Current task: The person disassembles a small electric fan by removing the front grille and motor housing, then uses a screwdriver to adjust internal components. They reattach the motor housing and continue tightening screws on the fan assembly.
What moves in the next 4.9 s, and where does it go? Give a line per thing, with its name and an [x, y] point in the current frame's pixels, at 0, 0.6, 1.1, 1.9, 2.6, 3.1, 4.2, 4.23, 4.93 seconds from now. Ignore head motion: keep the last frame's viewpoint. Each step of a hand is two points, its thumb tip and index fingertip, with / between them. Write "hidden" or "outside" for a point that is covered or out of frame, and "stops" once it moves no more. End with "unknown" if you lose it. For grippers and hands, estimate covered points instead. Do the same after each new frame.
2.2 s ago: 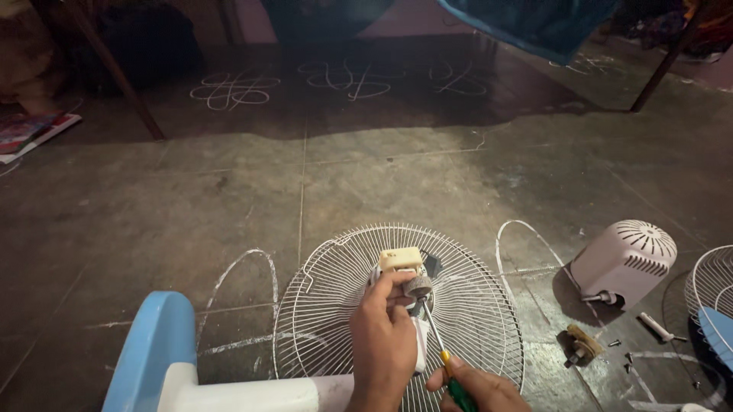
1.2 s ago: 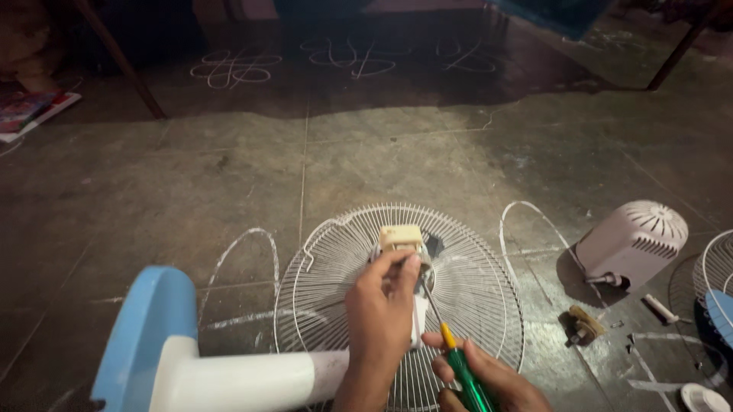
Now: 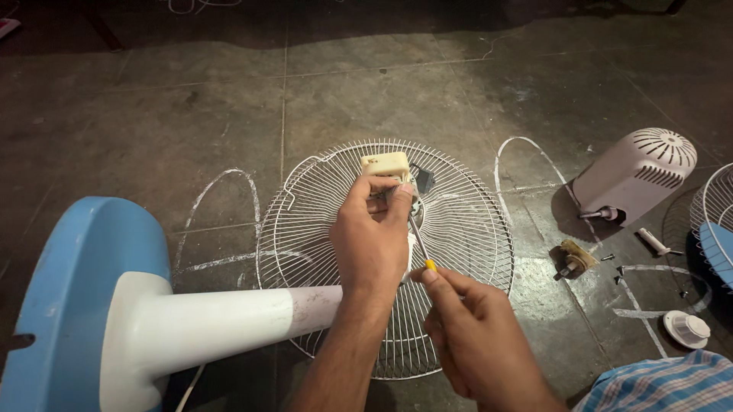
left hand: [407, 189]/[398, 190] [406, 188]/[399, 185] [413, 188]/[401, 183] [411, 206]/[397, 188] [414, 207]/[400, 186] [408, 187]/[400, 193] [413, 186]/[399, 191] [414, 185]/[400, 190] [421, 207]/[402, 188]
right hand: [430, 278]/[415, 284] [452, 280]/[421, 280] [435, 285]/[437, 271] [443, 265]/[415, 270] [462, 281]/[432, 270] [448, 272]/[418, 273] [447, 276]/[432, 261] [441, 278]/[431, 261] [451, 282]/[430, 260]

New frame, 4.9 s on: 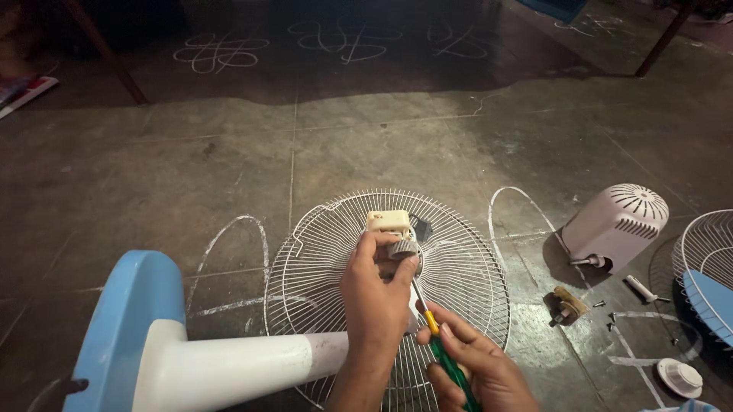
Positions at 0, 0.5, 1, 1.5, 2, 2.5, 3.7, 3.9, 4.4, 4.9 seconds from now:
left hand: [418, 259]/[399, 241] [410, 260]/[395, 241] [397, 246]/[401, 246] [405, 247]/[402, 247] [407, 246]/[402, 242] [407, 249]/[407, 240] [394, 239]/[399, 232] [393, 234]/[393, 228] [399, 235]/[398, 227] [408, 236]/[390, 230]
right hand: [448, 332]/[428, 309] [421, 339]/[429, 302] [434, 339]/[428, 317] [438, 329]/[427, 333] [427, 332]/[422, 333] [433, 336]/[427, 336] [438, 336]/[416, 323] [453, 330]/[422, 320] [457, 318]/[419, 323] [457, 312]/[421, 321]

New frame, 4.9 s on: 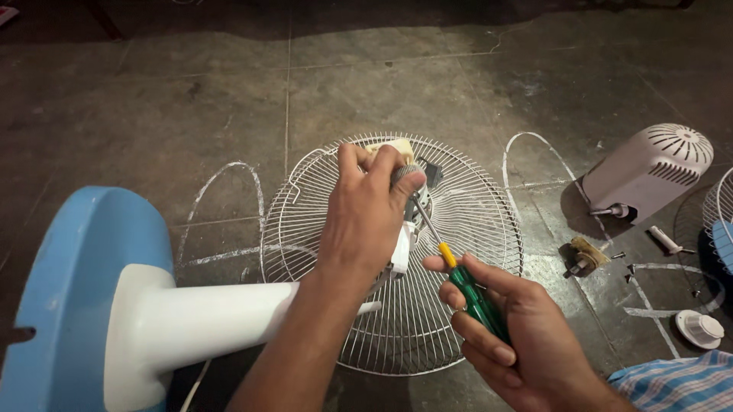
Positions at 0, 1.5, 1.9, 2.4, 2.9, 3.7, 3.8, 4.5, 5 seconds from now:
left hand: [422, 173]/[400, 168] [425, 169]/[404, 177] [429, 168]/[405, 176] [423, 171]/[404, 169] [420, 170]/[406, 157] [422, 176]/[409, 165] [422, 175]/[408, 163] [427, 184]/[409, 167] [432, 174]/[414, 174]
right hand: [475, 256]/[434, 267] [471, 259]/[430, 252] [445, 270]/[442, 242] [476, 253]/[440, 261] [459, 259]/[433, 276] [477, 256]/[439, 246] [478, 261]/[442, 249] [475, 264]/[452, 246] [456, 279]/[453, 238]

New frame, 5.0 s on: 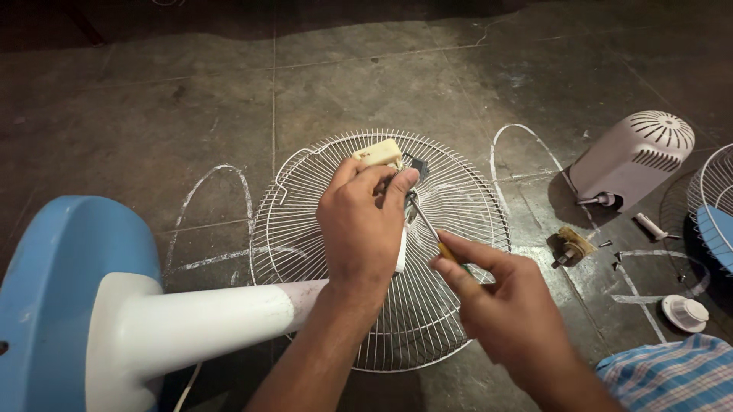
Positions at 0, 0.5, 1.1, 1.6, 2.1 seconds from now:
left hand: [414, 173]/[397, 172] [441, 192]/[389, 166] [432, 209]/[391, 171] [395, 171]/[381, 163] [394, 178]/[376, 167]
right hand: [441, 274]/[438, 234] [457, 262]/[439, 238] [463, 255]/[432, 268] [462, 250]/[429, 274] [437, 261]/[439, 256]

